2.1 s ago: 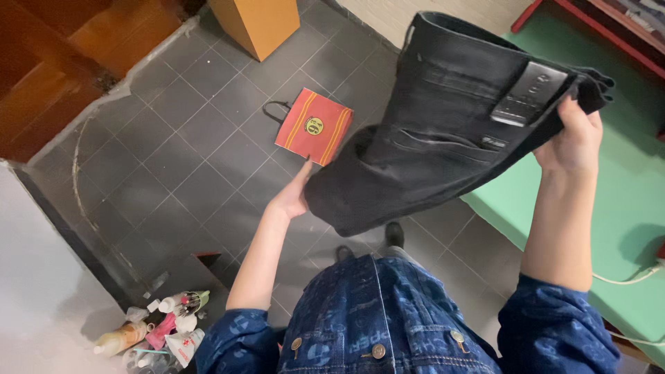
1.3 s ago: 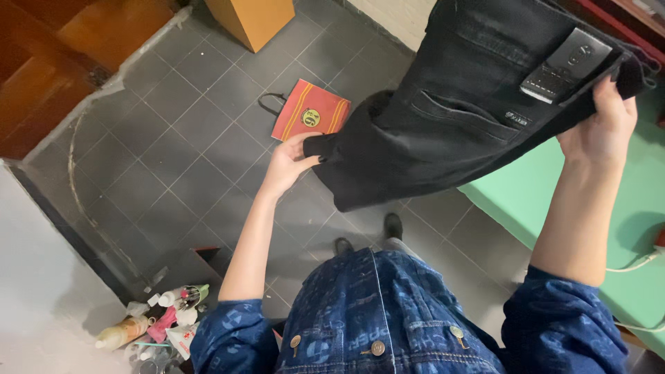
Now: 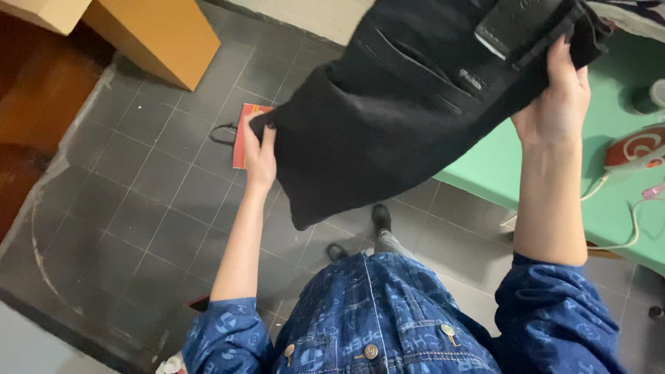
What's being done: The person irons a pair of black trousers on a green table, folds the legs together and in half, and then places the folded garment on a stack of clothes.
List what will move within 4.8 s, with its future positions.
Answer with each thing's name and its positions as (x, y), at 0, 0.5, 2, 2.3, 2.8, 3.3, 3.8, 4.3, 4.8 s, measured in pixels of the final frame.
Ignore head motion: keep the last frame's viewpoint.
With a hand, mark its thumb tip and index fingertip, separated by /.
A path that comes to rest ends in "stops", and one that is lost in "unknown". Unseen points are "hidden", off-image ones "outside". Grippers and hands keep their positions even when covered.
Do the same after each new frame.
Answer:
black trousers: (384, 109) (380, 58) (382, 100) (374, 100) (374, 104) (370, 110) (375, 102) (385, 108) (379, 106)
red and white iron: (636, 151) (636, 151) (636, 151) (636, 151) (636, 151) (569, 23) (555, 37) (535, 61) (535, 61)
left hand: (268, 123)/(265, 116) (238, 35)/(235, 29) (361, 31)/(358, 22) (371, 43)/(368, 36) (366, 57)/(361, 55) (362, 66)/(354, 64) (373, 58)/(369, 44) (436, 87)/(423, 86) (407, 58)/(401, 55)
right hand: (560, 40)/(559, 17) outside (520, 114)/(517, 105) (499, 122)/(495, 114) (473, 124)/(469, 121) (487, 98)/(512, 90) (516, 86)/(536, 76) (458, 117)/(465, 121) (462, 111)/(472, 103)

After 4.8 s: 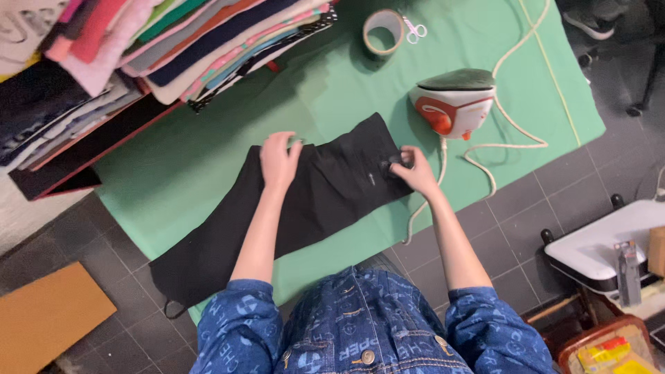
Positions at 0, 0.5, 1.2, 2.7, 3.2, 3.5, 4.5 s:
black trousers: (289, 206) (274, 203) (281, 192) (279, 199) (276, 204) (285, 212) (276, 203)
left hand: (300, 141)/(294, 136) (267, 147)/(261, 150) (260, 143)/(257, 143) (366, 199)/(367, 172) (328, 160)/(330, 143) (313, 160)/(320, 141) (377, 218)/(382, 194)
right hand: (391, 167)/(403, 148) (357, 132)/(371, 126) (388, 118)/(399, 108) (393, 160)/(394, 161) (388, 192)/(404, 179) (350, 190)/(350, 173) (425, 175)/(406, 169)

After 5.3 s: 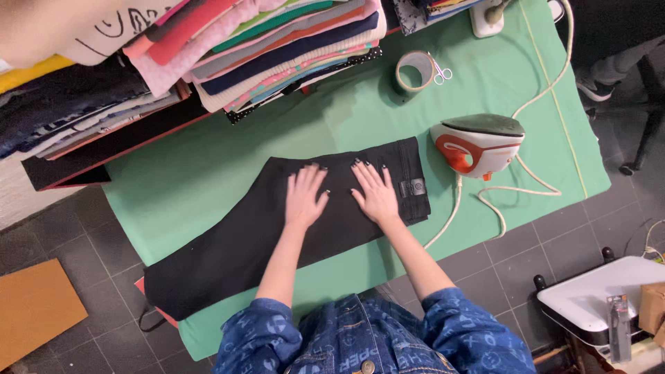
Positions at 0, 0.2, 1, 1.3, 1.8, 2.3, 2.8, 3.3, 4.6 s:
black trousers: (286, 215) (289, 213) (288, 216) (276, 224) (278, 226) (291, 222) (293, 215) stops
left hand: (327, 193)/(325, 169) (310, 187)/(297, 164) (363, 209)/(359, 183) (349, 218)/(347, 203) (341, 213)/(331, 191) (335, 199)/(334, 179) (307, 187)/(296, 163) (304, 256)/(287, 230) (186, 308)/(179, 308)
right hand: (351, 191)/(353, 166) (399, 176)/(415, 162) (381, 186)/(395, 174) (331, 233)/(325, 204) (363, 223)/(355, 192) (398, 175)/(414, 152) (366, 193)/(369, 167) (360, 244)/(345, 230) (302, 253)/(294, 238)

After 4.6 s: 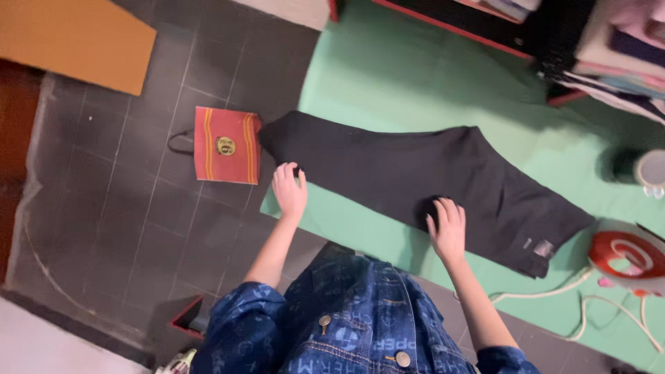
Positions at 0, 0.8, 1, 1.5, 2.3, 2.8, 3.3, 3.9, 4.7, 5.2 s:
black trousers: (436, 175) (416, 174) (409, 175) (421, 181) (420, 185) (420, 185) (424, 181) (409, 174) (410, 179) (410, 187)
left hand: (301, 171)/(296, 165) (287, 157)/(288, 167) (271, 147)/(269, 151) (272, 166)/(265, 169) (375, 167)/(387, 148) (318, 137)/(306, 116) (279, 149)/(284, 166) (245, 127)/(244, 128) (292, 148)/(287, 143) (291, 154)/(283, 145)
right hand: (426, 215)/(434, 200) (320, 139)/(338, 125) (321, 137)/(324, 130) (347, 154)/(354, 132) (388, 164)/(402, 142) (435, 162)/(450, 143) (342, 147)/(353, 126) (330, 141)/(340, 133) (317, 143)/(326, 143) (296, 153)/(294, 146)

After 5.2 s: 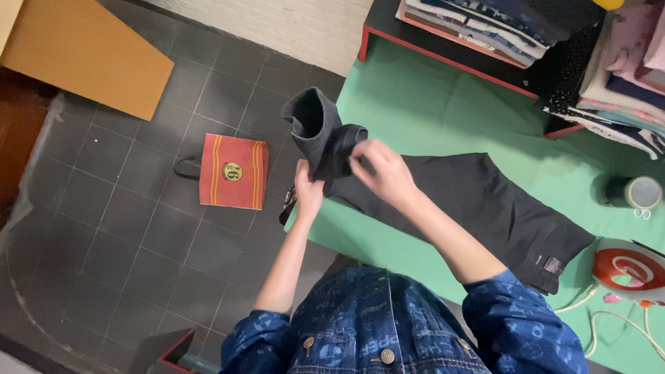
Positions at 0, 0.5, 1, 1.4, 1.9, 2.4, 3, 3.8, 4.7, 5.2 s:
black trousers: (447, 197) (448, 196) (434, 202) (434, 206) (434, 203) (435, 205) (435, 195) (439, 200) stops
left hand: (326, 170)/(320, 161) (330, 172)/(328, 170) (323, 169)/(323, 169) (327, 171)/(324, 174) (330, 175)/(331, 161) (329, 175)/(325, 159) (265, 156)/(255, 154) (404, 199)/(418, 184) (420, 203)/(429, 185) (387, 180)/(389, 156)
right hand: (352, 162)/(353, 155) (345, 174)/(342, 165) (336, 166)/(337, 152) (321, 181)/(329, 171) (369, 145)/(355, 137) (353, 124)/(353, 120) (390, 160)/(395, 141) (387, 215)/(393, 202) (428, 204)/(437, 186) (493, 214)/(510, 198)

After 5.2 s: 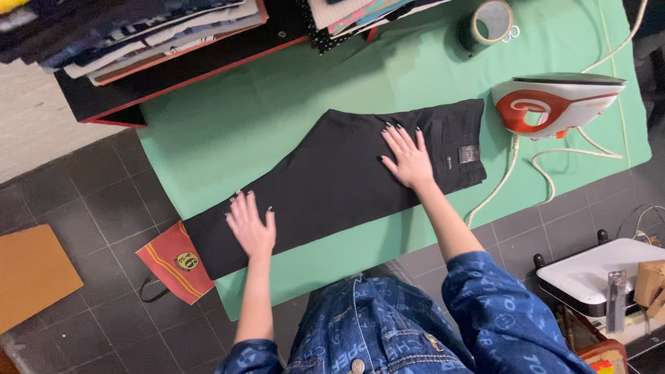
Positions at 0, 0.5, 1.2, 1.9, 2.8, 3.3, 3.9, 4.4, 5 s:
red and white iron: (551, 106) (551, 106) (499, 113) (381, 162) (413, 166) (410, 153) (373, 162) (412, 163) (381, 198)
left hand: (270, 211)/(250, 192) (329, 201)/(317, 178) (348, 190)/(336, 169) (320, 193)/(308, 175) (352, 185)/(349, 161) (361, 156)/(361, 131) (321, 176)/(315, 153) (322, 177)/(316, 155) (317, 195)/(307, 173)
right hand: (380, 157)/(383, 131) (521, 148)/(577, 149) (505, 135)/(517, 118) (362, 165)/(378, 157) (407, 155)/(426, 159) (403, 144)/(421, 147) (356, 156)/(371, 153) (406, 153)/(424, 156) (363, 197)/(379, 194)

